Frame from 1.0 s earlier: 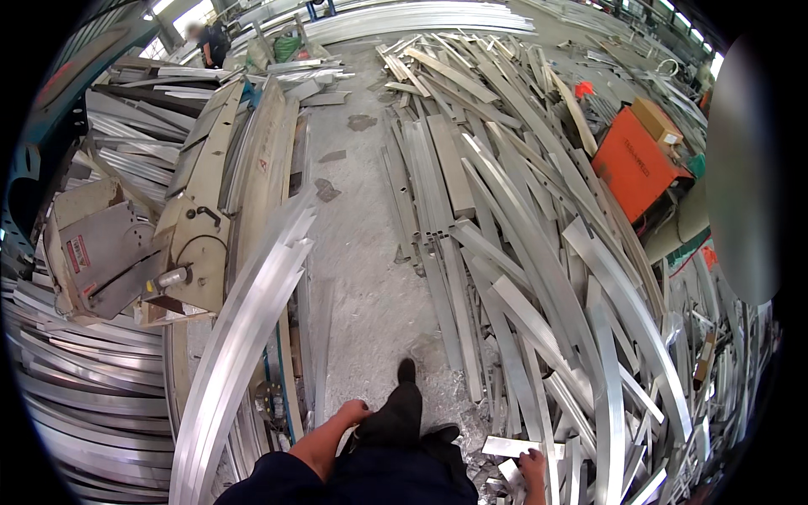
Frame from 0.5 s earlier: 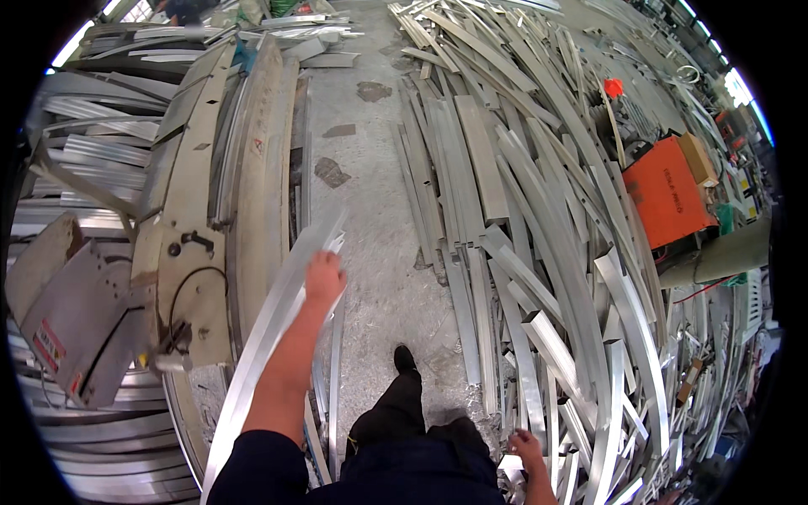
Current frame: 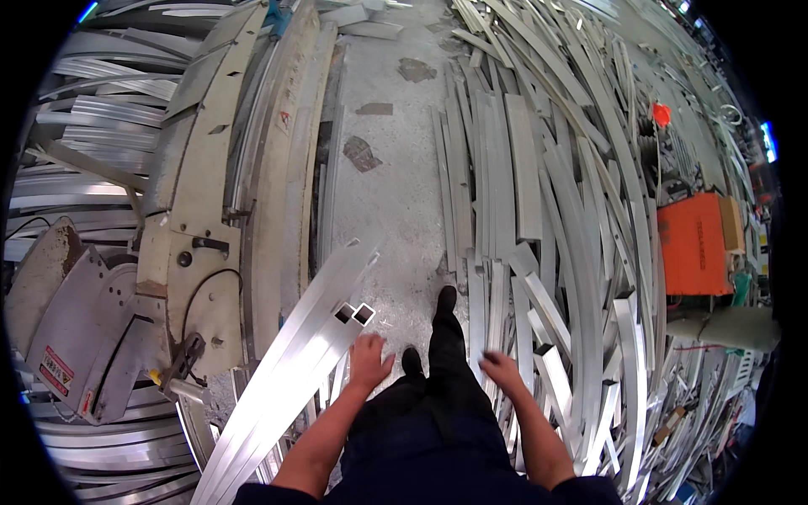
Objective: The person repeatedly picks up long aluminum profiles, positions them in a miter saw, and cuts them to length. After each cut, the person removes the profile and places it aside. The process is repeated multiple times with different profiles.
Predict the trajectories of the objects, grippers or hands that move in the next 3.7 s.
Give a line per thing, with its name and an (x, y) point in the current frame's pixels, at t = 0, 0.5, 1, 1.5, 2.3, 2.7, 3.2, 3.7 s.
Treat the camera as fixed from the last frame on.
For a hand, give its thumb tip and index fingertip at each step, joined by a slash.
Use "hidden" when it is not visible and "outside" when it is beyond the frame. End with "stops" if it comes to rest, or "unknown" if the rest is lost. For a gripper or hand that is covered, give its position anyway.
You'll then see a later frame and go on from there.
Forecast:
left hand: (390, 351)/(381, 335) (381, 259)/(377, 255) (370, 276)/(366, 281) (346, 150)/(342, 153) (385, 2)/(381, 9) outside outside outside
right hand: (482, 364)/(486, 358) (511, 298)/(513, 290) (535, 268)/(538, 270) (495, 106)/(499, 114) outside outside outside outside

